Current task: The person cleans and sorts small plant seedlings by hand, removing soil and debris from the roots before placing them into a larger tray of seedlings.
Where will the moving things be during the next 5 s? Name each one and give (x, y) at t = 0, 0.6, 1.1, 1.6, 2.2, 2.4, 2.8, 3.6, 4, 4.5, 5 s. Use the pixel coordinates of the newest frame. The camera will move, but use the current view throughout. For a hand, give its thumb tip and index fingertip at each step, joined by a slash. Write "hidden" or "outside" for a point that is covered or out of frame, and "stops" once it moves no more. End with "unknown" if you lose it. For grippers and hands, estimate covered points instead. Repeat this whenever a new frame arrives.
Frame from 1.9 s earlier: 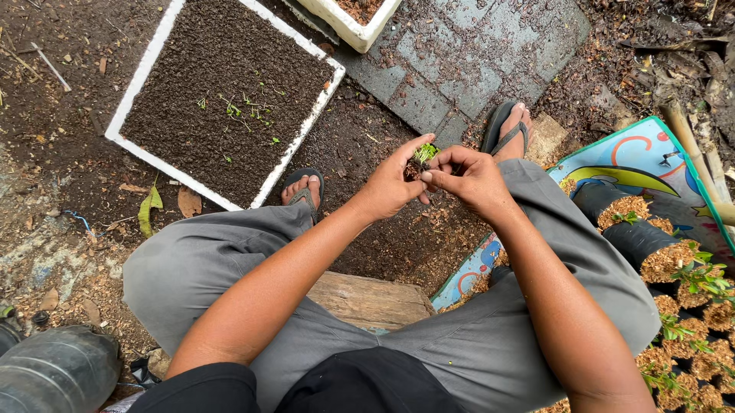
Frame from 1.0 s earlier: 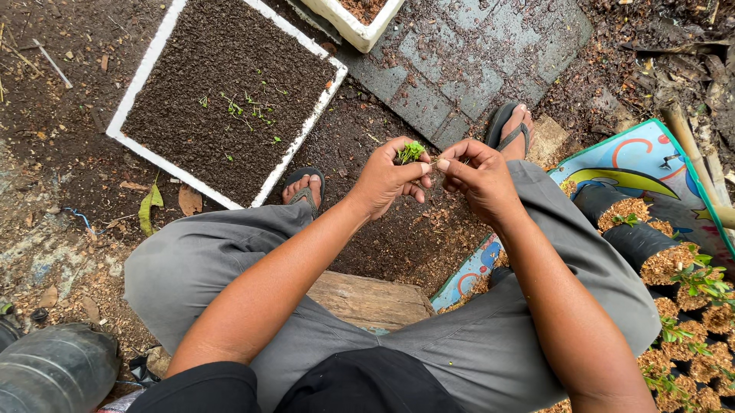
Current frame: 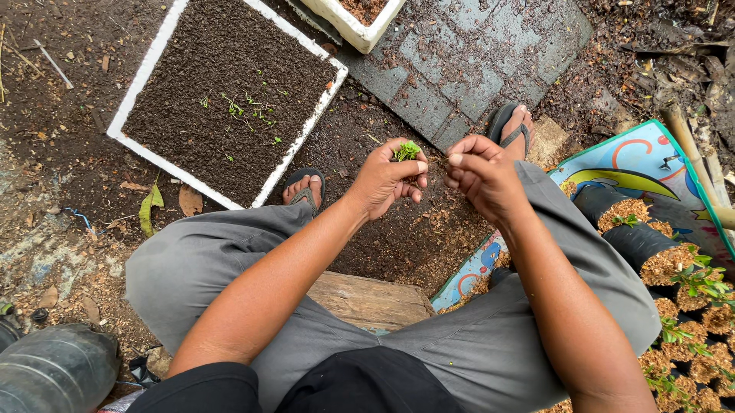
clump of green seedlings: (407, 153) (398, 193) (395, 183) (416, 169) (416, 167) (407, 162) (405, 162) (411, 164) (418, 169) (422, 163) (405, 155)
small green seedling: (449, 157) (335, 99) hidden hidden hidden hidden hidden hidden hidden hidden hidden
left hand: (428, 166)/(426, 157) (415, 208)/(414, 200) (414, 198)/(417, 184) (434, 185)/(429, 147) (436, 185)/(434, 158) (430, 178)/(428, 160) (427, 177)/(426, 167) (428, 177)/(430, 149) (426, 182)/(428, 144) (427, 177)/(431, 153) (423, 169)/(425, 156)
right hand: (450, 158)/(452, 154) (338, 92)/(338, 88) (366, 129)/(364, 131) (424, 190)/(434, 157) (429, 173)/(441, 149) (434, 169)/(447, 145) (437, 167)/(450, 140) (448, 170)/(440, 155) (422, 175)/(426, 166) (426, 167)/(432, 164) (424, 168)/(430, 164)

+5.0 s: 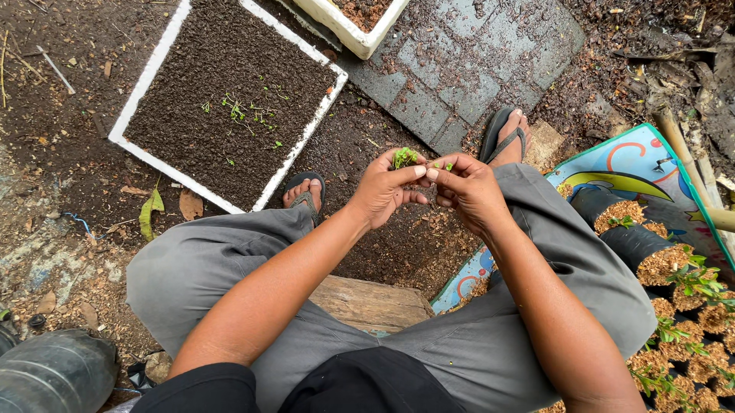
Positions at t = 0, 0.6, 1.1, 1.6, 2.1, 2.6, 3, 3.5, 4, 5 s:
clump of green seedlings: (405, 158) (400, 160) (411, 163) (420, 170) (404, 159) (407, 161) (405, 161) (411, 166) (418, 175) (398, 166)
small green seedling sprigs: (448, 166) (445, 168) (462, 158) (455, 167) (450, 165) (456, 162) (457, 160) (467, 158) (456, 165) (454, 164)
left hand: (423, 172)/(425, 159) (420, 176)/(417, 167) (422, 183)/(431, 154) (426, 192)/(433, 151) (427, 174)/(426, 162) (426, 179)/(426, 166) (422, 178)/(422, 167) (427, 182)/(431, 164) (428, 190)/(433, 155) (420, 180)/(420, 168)
right hand: (424, 171)/(430, 167) (430, 170)/(433, 166) (449, 164)/(451, 160) (425, 181)/(429, 171) (429, 173)/(432, 168) (437, 169)/(440, 164) (439, 166)/(442, 163) (454, 167)/(455, 162) (428, 176)/(430, 170) (429, 171)/(431, 169)

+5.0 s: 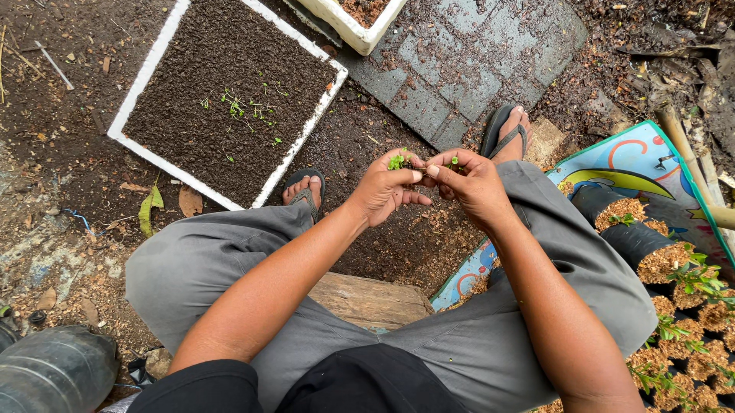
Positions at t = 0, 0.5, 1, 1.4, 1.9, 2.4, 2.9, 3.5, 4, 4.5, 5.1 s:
clump of green seedlings: (397, 163) (394, 159) (396, 157) (392, 155) (394, 159) (391, 155) (393, 175) (398, 182) (402, 189) (416, 178) (414, 175)
small green seedling sprigs: (454, 161) (455, 159) (453, 159) (460, 157) (461, 156) (464, 153) (480, 143) (234, 101) hidden hidden hidden
left hand: (420, 177)/(419, 165) (416, 175)/(416, 162) (419, 173)/(417, 162) (416, 170)/(415, 160) (417, 172)/(416, 162) (413, 169)/(413, 160) (412, 189)/(410, 182) (411, 201)/(414, 192) (416, 206)/(424, 191) (431, 190)/(421, 148) (428, 192)/(431, 155)
right hand: (429, 168)/(430, 166) (432, 167)/(434, 163) (429, 168)/(430, 165) (437, 163)/(439, 160) (437, 162)/(439, 160) (441, 159)/(443, 156) (453, 148)/(457, 145) (242, 93)/(251, 66) (422, 167)/(417, 157) (424, 195)/(425, 154) (427, 178)/(432, 148)

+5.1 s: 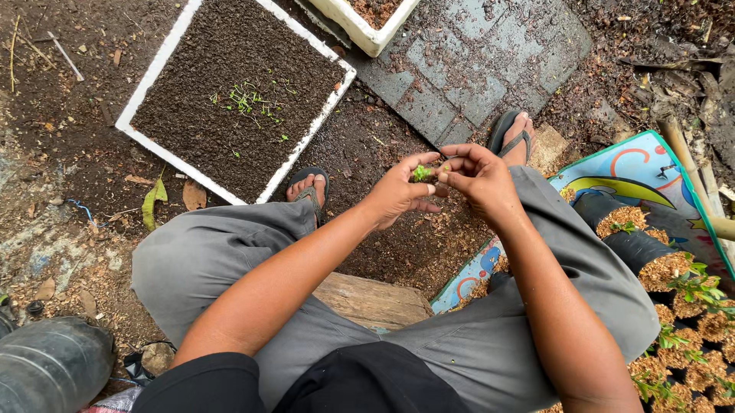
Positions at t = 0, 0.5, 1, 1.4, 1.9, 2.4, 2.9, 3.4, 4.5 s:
clump of green seedlings: (421, 174) (412, 160) (408, 158) (407, 157) (422, 163) (427, 168) (431, 172) (419, 157) (416, 161)
small green seedling sprigs: hidden (442, 168) (440, 165) (442, 161) (467, 158) hidden hidden hidden (461, 158)
left hand: (435, 192)/(438, 155) (430, 170)/(428, 166) (427, 172)/(423, 163) (425, 173)/(423, 162) (433, 178)/(439, 155) (431, 185)/(435, 147) (436, 190)/(441, 157) (433, 170)/(435, 161) (430, 174)/(432, 163)
right hand: (434, 177)/(440, 148) (430, 176)/(439, 143) (431, 172)/(439, 143) (441, 165)/(451, 138) (465, 159)/(459, 147) (445, 169)/(443, 163) (436, 175)/(440, 170) (438, 169)/(443, 166) (457, 164)/(459, 158)

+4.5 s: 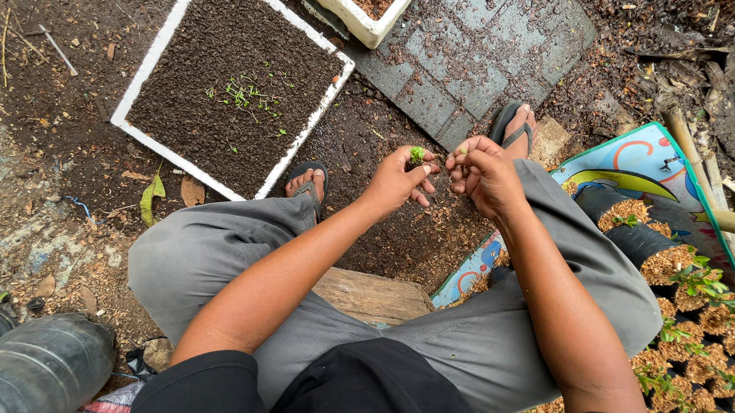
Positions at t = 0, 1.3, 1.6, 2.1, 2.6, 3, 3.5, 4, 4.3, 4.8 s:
clump of green seedlings: (416, 155) (417, 151) (402, 151) (402, 152) (400, 161) (406, 174) (410, 172) (421, 166) (425, 168) (429, 159)
small green seedling sprigs: (462, 151) (458, 160) (455, 161) (458, 160) (473, 147) (322, 91) hidden hidden hidden hidden
left hand: (430, 168)/(432, 157) (431, 164)/(430, 156) (425, 165)/(425, 159) (423, 168)/(423, 161) (419, 174)/(419, 170) (420, 188)/(428, 182) (421, 186)/(431, 165) (436, 175)/(433, 146) (437, 175)/(443, 144) (434, 173)/(437, 157)
right hand: (458, 158)/(459, 152) (436, 161)/(439, 158) (435, 165)/(439, 160) (436, 163)/(440, 158) (452, 147)/(458, 144) (318, 92)/(316, 74) (428, 141)/(435, 139) (430, 176)/(435, 140) (425, 176)/(429, 148) (433, 167)/(438, 140)

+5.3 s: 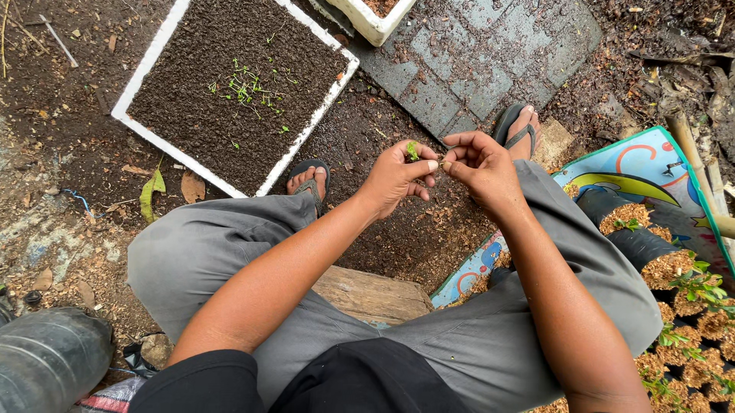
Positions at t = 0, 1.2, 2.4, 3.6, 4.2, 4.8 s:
clump of green seedlings: (411, 151) (427, 164) (450, 152) (431, 146) (419, 158) (419, 147)
left hand: (436, 164)/(435, 157) (431, 178)/(435, 155) (442, 162)/(442, 151) (434, 156)/(435, 152) (425, 173)/(428, 167) (423, 164)/(422, 136)
right hand: (441, 165)/(445, 139) (447, 174)/(448, 149) (447, 163)/(454, 134) (443, 167)/(450, 133) (468, 144)/(465, 124) (431, 156)/(435, 119)

